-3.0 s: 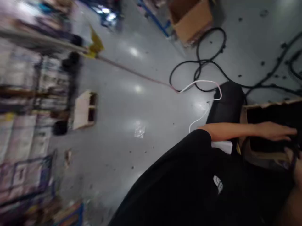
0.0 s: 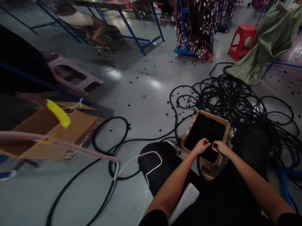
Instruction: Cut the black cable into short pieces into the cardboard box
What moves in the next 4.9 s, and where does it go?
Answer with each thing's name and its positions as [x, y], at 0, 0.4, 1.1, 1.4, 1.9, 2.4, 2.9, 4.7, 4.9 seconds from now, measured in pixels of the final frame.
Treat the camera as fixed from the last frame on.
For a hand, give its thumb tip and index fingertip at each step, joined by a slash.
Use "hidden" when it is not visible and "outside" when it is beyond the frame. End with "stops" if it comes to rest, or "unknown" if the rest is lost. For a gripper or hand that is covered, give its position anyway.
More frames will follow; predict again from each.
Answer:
black scissors: hidden [214, 151] [212, 157] [217, 142] [214, 141] stops
long black cable: [199, 166] [206, 151] [199, 147] [198, 159] [198, 163] [193, 161] [198, 164] [201, 160] [200, 162]
left hand: [210, 143]/[208, 143] [207, 134]/[200, 135] [201, 127]/[199, 130] [204, 133]/[201, 133] [205, 139]/[203, 139] [204, 136]/[201, 141] [208, 140]/[203, 139] stops

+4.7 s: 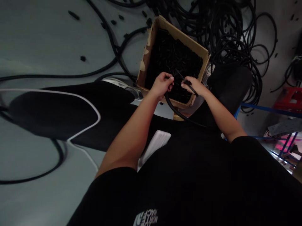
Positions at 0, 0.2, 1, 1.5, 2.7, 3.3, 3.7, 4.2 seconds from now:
long black cable: [170, 105] [169, 106] [166, 107] [165, 108] [161, 108] [161, 109] [161, 109] [167, 106]
left hand: [178, 78]/[171, 78] [179, 80]/[172, 79] [176, 79]/[171, 80] [173, 80]/[169, 79] [177, 83]/[173, 82] [178, 84]/[173, 84] [178, 84]/[172, 82] [176, 74]/[170, 73]
right hand: [178, 86]/[183, 85] [176, 86]/[182, 85] [178, 86]/[183, 86] [182, 86]/[184, 85] [179, 87]/[181, 85] [183, 89]/[184, 87] [184, 89]/[184, 87] [180, 87]/[184, 86]

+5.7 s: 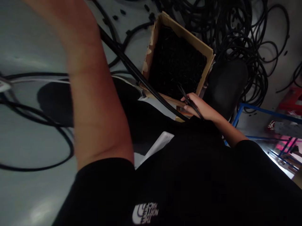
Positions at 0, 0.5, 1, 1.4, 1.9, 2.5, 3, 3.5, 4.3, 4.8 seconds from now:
black scissors: [188, 100] [174, 111] [185, 100] [197, 67] [193, 62] [179, 68] [175, 66] [175, 70] [177, 73] [177, 73]
long black cable: hidden hidden [136, 93] [159, 91] [146, 96] [156, 98] [154, 102] [156, 106] stops
right hand: [182, 107]/[180, 102] [167, 120]/[164, 115] [175, 108]/[175, 101] [188, 75]/[191, 69] [184, 67]/[185, 66] [172, 73]/[171, 69] [163, 71]/[171, 70] [164, 74]/[173, 75] [160, 72]/[170, 81] [161, 78]/[169, 77]

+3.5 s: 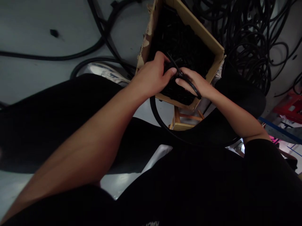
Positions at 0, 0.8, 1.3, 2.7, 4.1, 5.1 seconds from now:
black scissors: [181, 75] [184, 80] [184, 80] [187, 79] [189, 83] [189, 80]
long black cable: [156, 114] [157, 115] [157, 116] [158, 118] [165, 111] [160, 114]
left hand: [176, 69]/[172, 65] [180, 67]/[176, 64] [180, 71]/[175, 66] [183, 77]/[181, 72] [181, 78]/[176, 77] [188, 82]/[174, 79]
right hand: [168, 80]/[178, 80] [165, 80]/[174, 86] [165, 86]/[173, 81] [170, 84]/[178, 83] [177, 93]/[178, 86] [185, 88]/[180, 79]

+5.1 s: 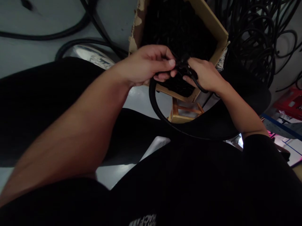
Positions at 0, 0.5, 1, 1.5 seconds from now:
black scissors: [188, 70] [188, 70] [187, 63] [190, 71]
long black cable: [155, 105] [158, 108] [162, 104] [157, 109]
left hand: [186, 70]/[170, 66] [188, 73]/[173, 70] [186, 59]/[168, 56] [186, 72]/[178, 72]
right hand: [183, 78]/[178, 68] [183, 77]/[177, 64] [177, 73]/[177, 68] [187, 80]/[183, 72]

